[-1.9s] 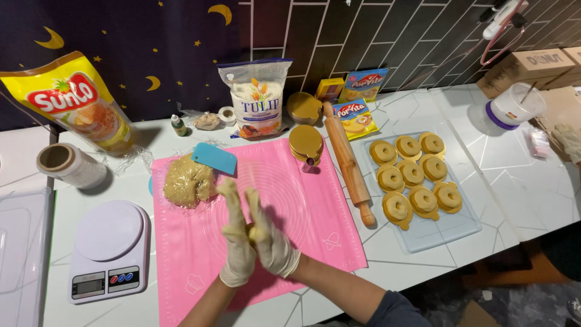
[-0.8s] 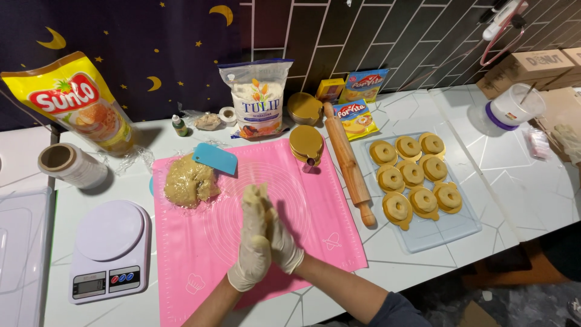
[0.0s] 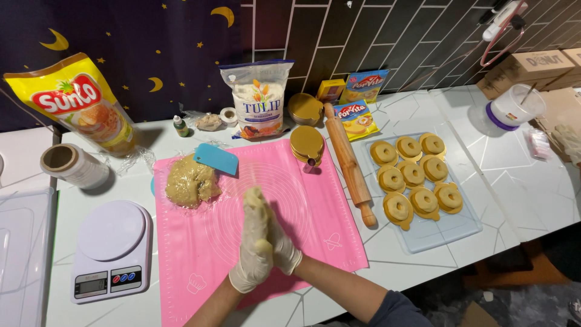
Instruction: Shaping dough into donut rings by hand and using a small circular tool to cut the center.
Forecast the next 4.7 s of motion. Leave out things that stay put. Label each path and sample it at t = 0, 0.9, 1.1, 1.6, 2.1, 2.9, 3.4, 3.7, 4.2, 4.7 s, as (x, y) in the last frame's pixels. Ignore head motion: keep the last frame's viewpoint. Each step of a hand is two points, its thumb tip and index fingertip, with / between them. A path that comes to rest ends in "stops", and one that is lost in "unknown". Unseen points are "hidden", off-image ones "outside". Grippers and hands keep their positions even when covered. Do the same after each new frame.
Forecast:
small piece of dough: (258, 223) (252, 227) (255, 226) (261, 223) (262, 206) (258, 211) (264, 211) (265, 210) (266, 209) (258, 209)
left hand: (259, 244)/(254, 202) (241, 229)/(231, 189) (259, 236)/(247, 203) (254, 243)/(246, 197) (225, 200)/(229, 192) (259, 224)/(250, 200) (269, 230)/(259, 200) (278, 231)/(268, 202) (279, 228)/(264, 199) (223, 209)/(224, 193)
right hand: (275, 217)/(260, 184) (265, 230)/(254, 199) (278, 217)/(264, 184) (252, 231)/(245, 206) (248, 226)/(253, 192) (261, 227)/(259, 194) (273, 208)/(264, 197) (282, 205)/(268, 190) (284, 202)/(270, 189) (272, 220)/(255, 201)

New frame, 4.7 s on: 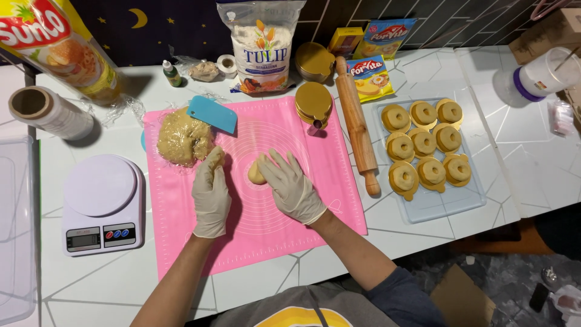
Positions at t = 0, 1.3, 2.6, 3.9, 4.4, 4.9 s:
left hand: (220, 169)/(221, 153) (273, 194)/(264, 161) (227, 173)/(233, 159) (269, 190)/(259, 160) (256, 189)/(247, 158) (230, 188)/(228, 154)
right hand: (273, 184)/(255, 163) (293, 179)/(276, 155) (261, 185)/(255, 164) (270, 178)/(268, 151) (260, 191)/(259, 162) (255, 194)/(259, 171)

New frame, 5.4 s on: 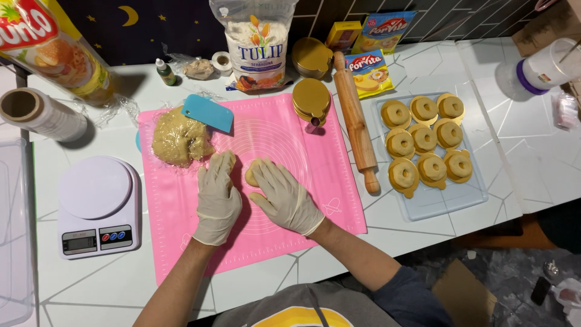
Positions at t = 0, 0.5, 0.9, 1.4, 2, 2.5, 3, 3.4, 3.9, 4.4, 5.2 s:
left hand: (232, 190)/(230, 154) (235, 189)/(234, 153) (249, 193)/(249, 152) (247, 180)/(247, 153) (249, 183)/(245, 155) (235, 180)/(235, 153) (250, 184)/(248, 159) (227, 184)/(231, 154) (229, 186)/(232, 154) (244, 194)/(231, 155) (237, 182)/(245, 155)
right hand: (248, 199)/(253, 171) (240, 197)/(243, 165) (247, 193)/(255, 153) (249, 196)/(257, 153) (252, 197)/(259, 156) (251, 188)/(256, 157) (251, 193)/(256, 158) (247, 204)/(253, 173) (236, 195)/(244, 162) (238, 199)/(243, 163) (252, 194)/(253, 177)

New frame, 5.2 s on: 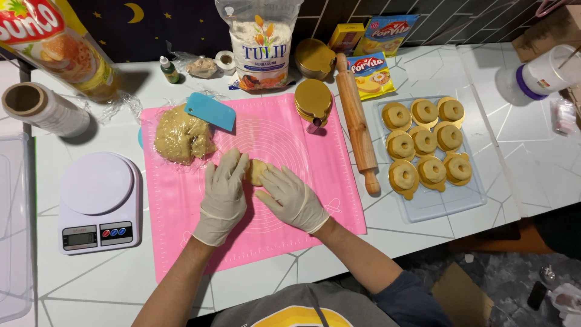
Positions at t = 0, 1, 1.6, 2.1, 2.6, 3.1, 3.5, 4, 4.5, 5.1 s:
left hand: (238, 182)/(247, 155) (288, 195)/(269, 161) (251, 190)/(253, 157) (235, 182)/(240, 155) (233, 186)/(238, 155) (234, 187)/(239, 154) (233, 186)/(239, 155) (255, 191)/(260, 160) (254, 186)/(253, 157) (261, 179)/(256, 150)
right hand: (254, 193)/(255, 176) (288, 165)/(280, 162) (267, 184)/(265, 159) (247, 215)/(257, 174) (245, 212)/(249, 173) (246, 191)/(249, 162) (248, 185)/(253, 156) (256, 186)/(262, 152) (253, 196)/(265, 157) (260, 184)/(270, 153)

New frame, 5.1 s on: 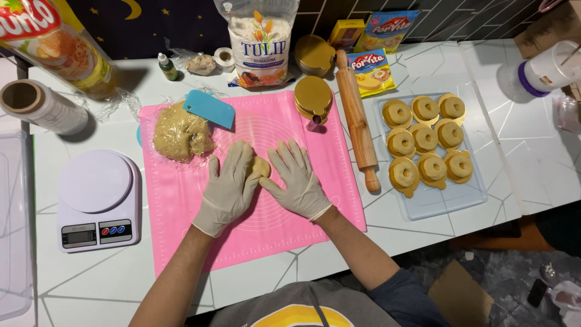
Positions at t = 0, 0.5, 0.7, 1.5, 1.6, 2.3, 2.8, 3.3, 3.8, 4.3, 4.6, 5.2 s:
left hand: (259, 177)/(254, 148) (258, 176)/(247, 146) (259, 184)/(247, 151) (259, 186)/(251, 155) (258, 184)/(250, 152) (284, 194)/(266, 160) (286, 199)/(269, 163) (287, 199)/(272, 165) (239, 171)/(236, 153) (257, 182)/(252, 154) (243, 181)/(231, 156) (240, 192)/(232, 164)
right hand: (259, 182)/(269, 150) (258, 183)/(267, 152) (258, 185)/(267, 152) (259, 183)/(260, 155) (261, 180)/(261, 153) (278, 165)/(276, 147) (281, 162)/(278, 148) (282, 162)/(278, 148) (259, 183)/(260, 155) (263, 180)/(260, 152) (253, 177)/(254, 153) (248, 181)/(242, 158)

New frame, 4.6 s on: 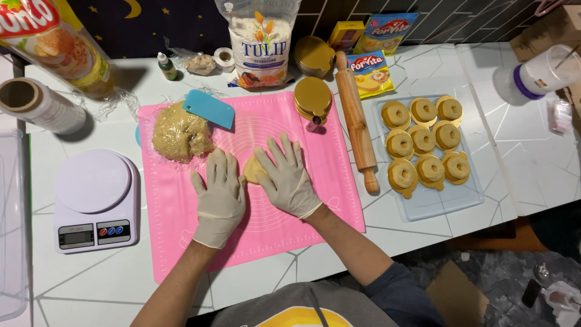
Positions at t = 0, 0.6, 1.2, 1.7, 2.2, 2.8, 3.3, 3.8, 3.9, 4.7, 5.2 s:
left hand: (244, 180)/(231, 155) (240, 192)/(232, 164) (236, 193)/(231, 162) (237, 193)/(231, 161) (245, 189)/(241, 155) (257, 180)/(249, 152) (239, 177)/(230, 151) (241, 188)/(238, 166) (238, 188)/(237, 166) (243, 190)/(245, 182) (239, 189)/(239, 172)
right hand: (254, 177)/(254, 153) (249, 181)/(243, 157) (258, 194)/(246, 173) (266, 190)/(264, 165) (265, 190)/(266, 168) (262, 187)/(265, 160) (254, 192)/(264, 156) (245, 177)/(245, 149) (250, 171)/(248, 145) (251, 184)/(242, 162) (255, 180)/(247, 158)

